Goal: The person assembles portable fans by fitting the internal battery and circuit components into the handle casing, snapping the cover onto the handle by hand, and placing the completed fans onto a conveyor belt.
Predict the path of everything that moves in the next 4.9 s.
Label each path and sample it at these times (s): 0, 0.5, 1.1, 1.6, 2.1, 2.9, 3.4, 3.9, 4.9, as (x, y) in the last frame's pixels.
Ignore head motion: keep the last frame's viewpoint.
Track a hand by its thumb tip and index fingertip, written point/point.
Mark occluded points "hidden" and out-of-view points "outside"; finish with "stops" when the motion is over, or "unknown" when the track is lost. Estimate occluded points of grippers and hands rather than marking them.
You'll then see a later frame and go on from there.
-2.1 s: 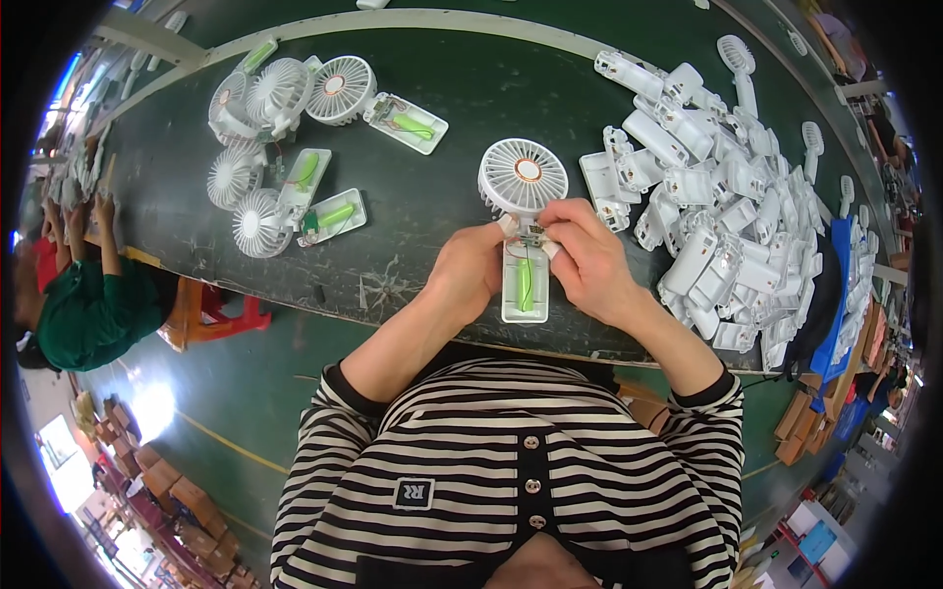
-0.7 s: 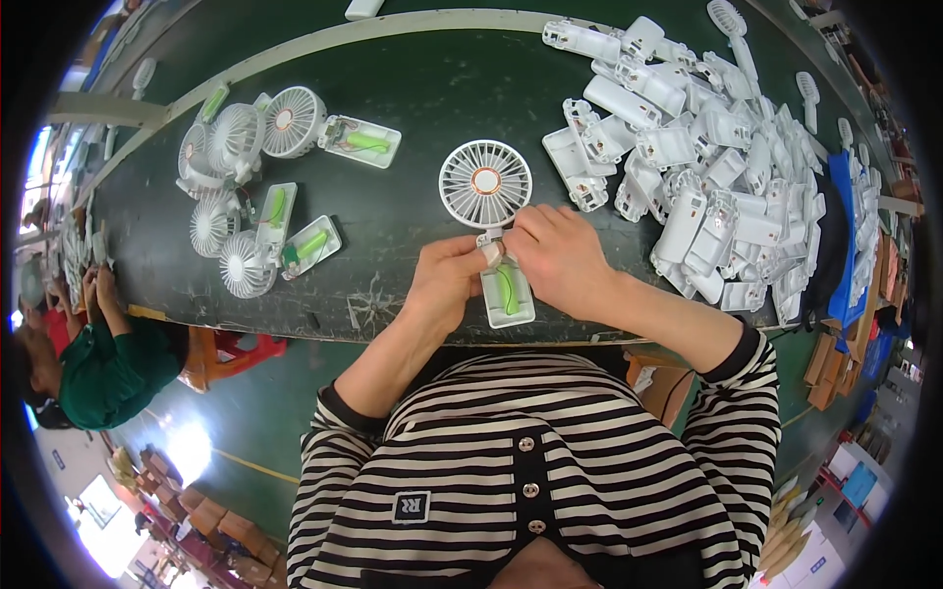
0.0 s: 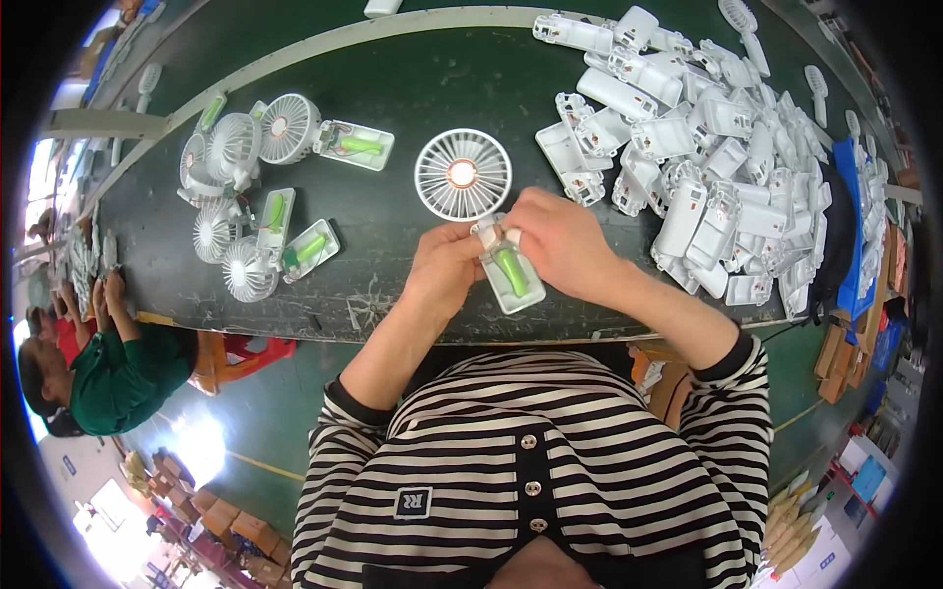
white handheld fan: (480, 216) (460, 188) (450, 184) (467, 192) (458, 210) (484, 238) (476, 234) (476, 232) (467, 222)
white handle cover: (572, 32) (572, 32) (572, 32) (572, 32) (533, 36) (540, 244) (508, 274) stops
left hand: (493, 228)/(503, 224) (481, 197)/(482, 185) (477, 196)/(474, 177) (479, 211)/(486, 199) (476, 226)/(487, 224) (500, 246)/(510, 240) (476, 223)/(505, 228) (472, 220)/(505, 227) (487, 227)/(504, 222)
right hand: (524, 241)/(518, 227) (491, 231)/(502, 207) (511, 208)/(521, 183) (514, 207)/(515, 171) (559, 62)/(545, 32) (545, 274)/(558, 214) (520, 303)/(527, 243) (512, 295)/(526, 239) (516, 298)/(538, 259)

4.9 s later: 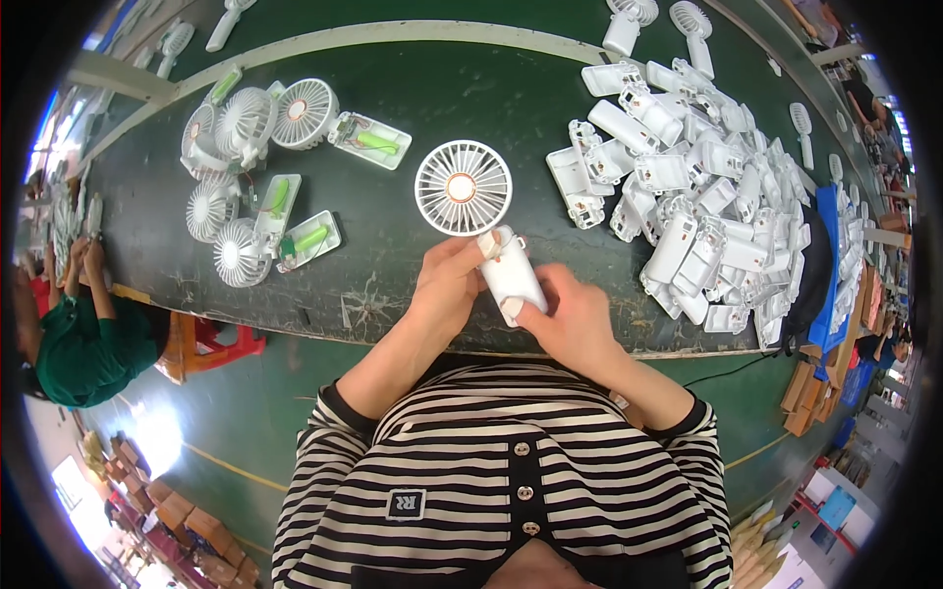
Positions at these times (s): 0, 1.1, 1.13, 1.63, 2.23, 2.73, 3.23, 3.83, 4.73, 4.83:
white handheld fan: (482, 227) (489, 215) (489, 212) outside (676, 30) stops
white handle cover: (511, 277) (514, 264) (514, 261) outside (690, 57) stops
white handheld fan: (333, 127) (333, 127) (333, 127) (340, 127) (390, 161) (413, 190) (462, 232) (464, 243) (461, 234) (453, 235)
left hand: (493, 236)/(506, 234) (505, 242)/(508, 216) (504, 236)/(508, 210) (429, 171)/(404, 127) (415, 235)/(399, 191) (411, 219)/(434, 218) (469, 233)/(485, 236) (473, 255)/(481, 254) (470, 247)/(482, 244) (460, 250)/(473, 244)
right hand: (512, 307)/(536, 273) (497, 274)/(493, 257) (497, 268)/(494, 252) (577, 13)/(586, 5) (429, 130)/(439, 84) (452, 257)/(473, 183) (510, 264)/(511, 238) (494, 266)/(493, 254) (601, 85)/(594, 78) (588, 79)/(585, 75)

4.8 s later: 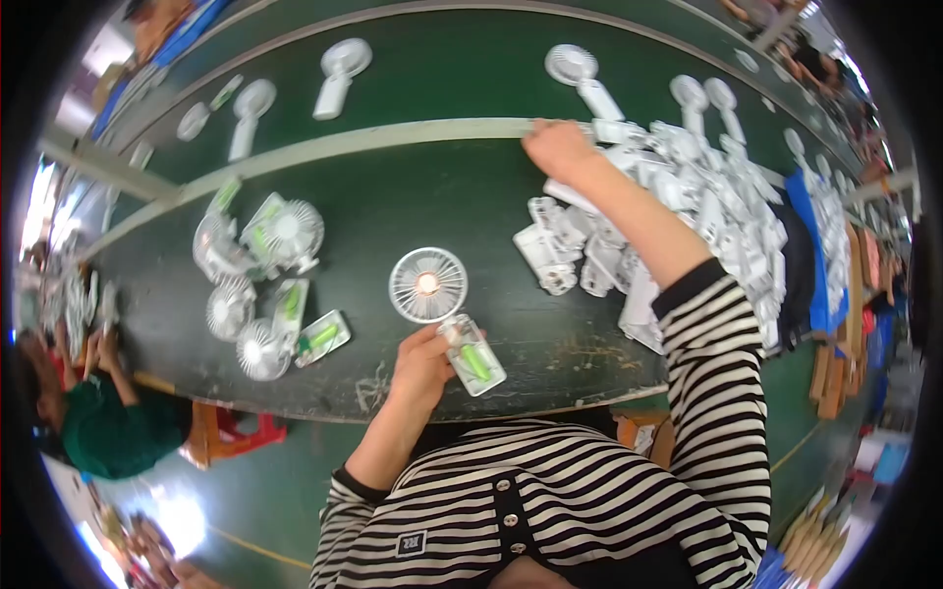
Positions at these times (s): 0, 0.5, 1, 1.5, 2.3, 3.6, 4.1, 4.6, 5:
white handle cover: (554, 138) (545, 151) (499, 301) (503, 302) (463, 359) (474, 357) (470, 353) (474, 342) (476, 332)
left hand: (453, 330)/(464, 323) (448, 326)/(457, 322) (445, 332)/(459, 323) (454, 330)/(470, 326) (419, 315)/(463, 315) (455, 325)/(469, 319) (448, 328)/(462, 312) (473, 338)/(469, 303) (473, 322)/(468, 296)
right hand: (543, 151)/(540, 147) (539, 160)/(542, 152) (518, 332)/(513, 295) (521, 330)/(523, 286) (491, 389)/(482, 337) (475, 364)/(481, 349) (460, 368)/(463, 338) (464, 359)/(469, 334) (466, 347)/(471, 330)

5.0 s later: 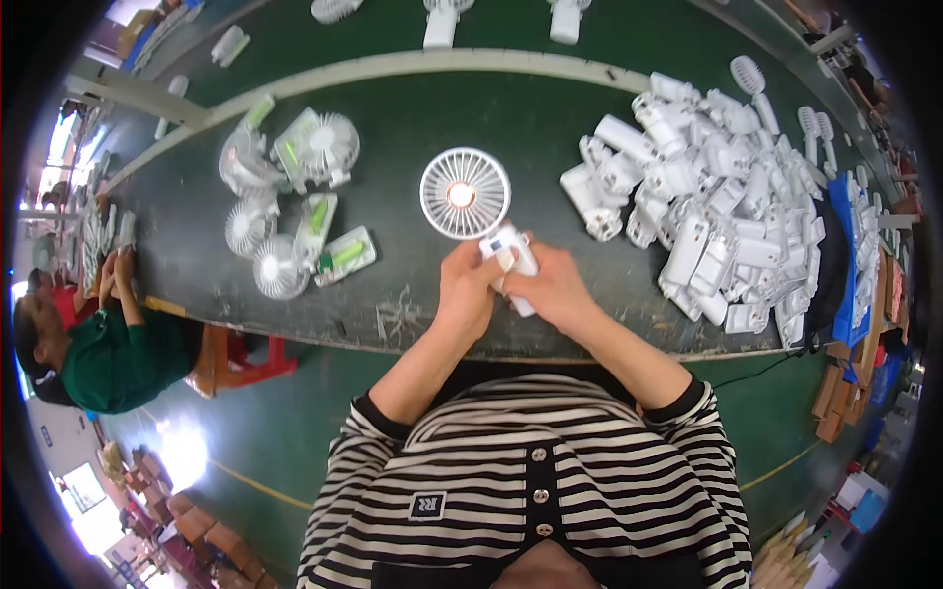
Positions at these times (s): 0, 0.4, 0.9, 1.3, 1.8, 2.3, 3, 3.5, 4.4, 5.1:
white handheld fan: (483, 227) (522, 56) outside outside (644, 35) stops
white handle cover: (514, 265) (542, 85) outside (476, 0) (663, 61) stops
white handheld fan: (337, 7) (337, 7) outside (339, 16) (342, 102) (379, 169) (403, 192) (476, 263) (482, 198) (513, 182)
white handheld fan: (230, 46) (230, 46) (230, 46) (230, 46) (230, 46) (230, 46) (228, 115) (247, 171) stops
left hand: (510, 256)/(508, 229) (489, 213)/(494, 197) (396, 20)/outside (333, 13)/(340, 12) (371, 155)/(380, 142) (280, 51)/(279, 51) (186, 90)/(196, 93) (212, 168)/(199, 159) (518, 255)/(523, 244) (505, 257)/(507, 234)
right hand: (499, 282)/(505, 266) (542, 101)/(554, 88) (519, 12)/outside (471, 16)/outside (410, 70)/(398, 101) (467, 227)/(473, 170) (468, 234)/(472, 174) (534, 245)/(556, 179) (602, 173)/(547, 168) (551, 188)/(546, 155)

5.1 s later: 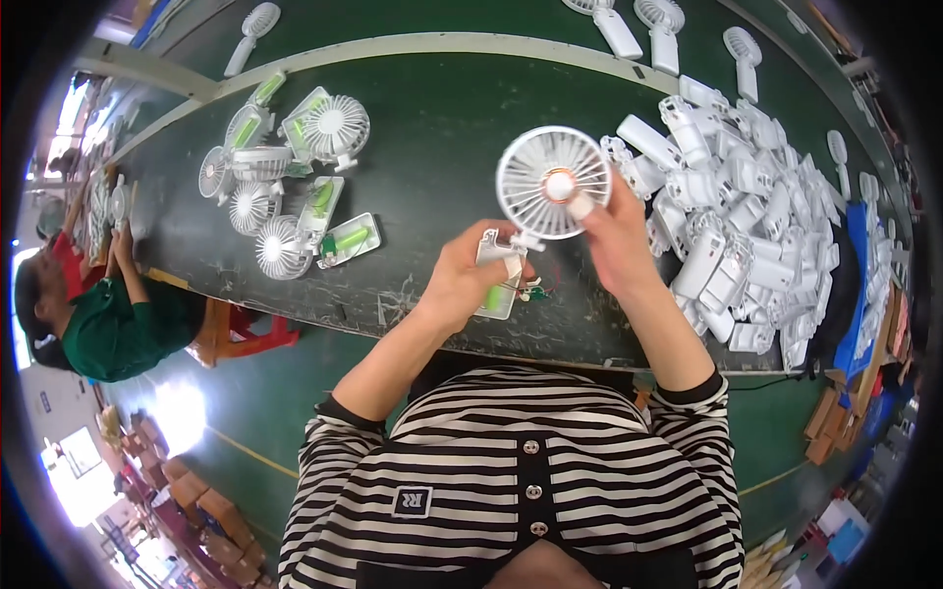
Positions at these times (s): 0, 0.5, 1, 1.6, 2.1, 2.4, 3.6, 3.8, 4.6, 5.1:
white handheld fan: (533, 221) (536, 244) (469, 204) (538, 262) (546, 265) (551, 276) (499, 229) (497, 230) (508, 253) (512, 265)
left hand: (516, 263)/(520, 238) (540, 274)/(535, 250) (473, 215)/(492, 217) (521, 256)/(535, 246) (539, 285)/(547, 284) (544, 288)/(552, 285) (496, 243)/(515, 238) (497, 245)/(516, 238) (502, 264)/(519, 259) (497, 264)/(521, 261)
right hand: (572, 198)/(569, 159) (566, 222)/(559, 189) (554, 249)/(554, 219) (509, 305)/(498, 290) (515, 302)/(500, 284) (523, 305)/(502, 291) (530, 305)/(528, 297) (534, 301)/(530, 291) (536, 312)/(532, 306) (548, 290)/(541, 281)

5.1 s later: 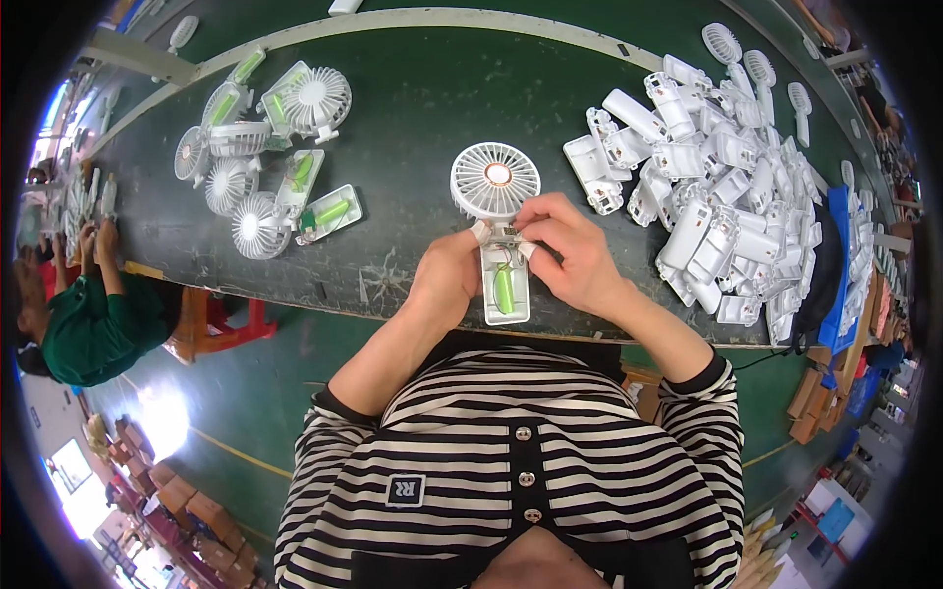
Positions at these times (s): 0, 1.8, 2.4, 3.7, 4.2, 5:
white handheld fan: (498, 225) (496, 232) (502, 231) (481, 205) (495, 203) (507, 213)
white handle cover: hidden hidden hidden hidden (680, 123) (537, 247)
left hand: (482, 224)/(506, 223) (498, 253)/(504, 248) (500, 244)/(510, 247) (490, 219)/(498, 213) (504, 218)/(512, 216) (514, 235)/(524, 225)
right hand: (536, 249)/(529, 240) (520, 271)/(517, 259) (528, 258)/(526, 253) (645, 201)/(643, 164) (680, 174)/(665, 135) (542, 275)/(545, 223)

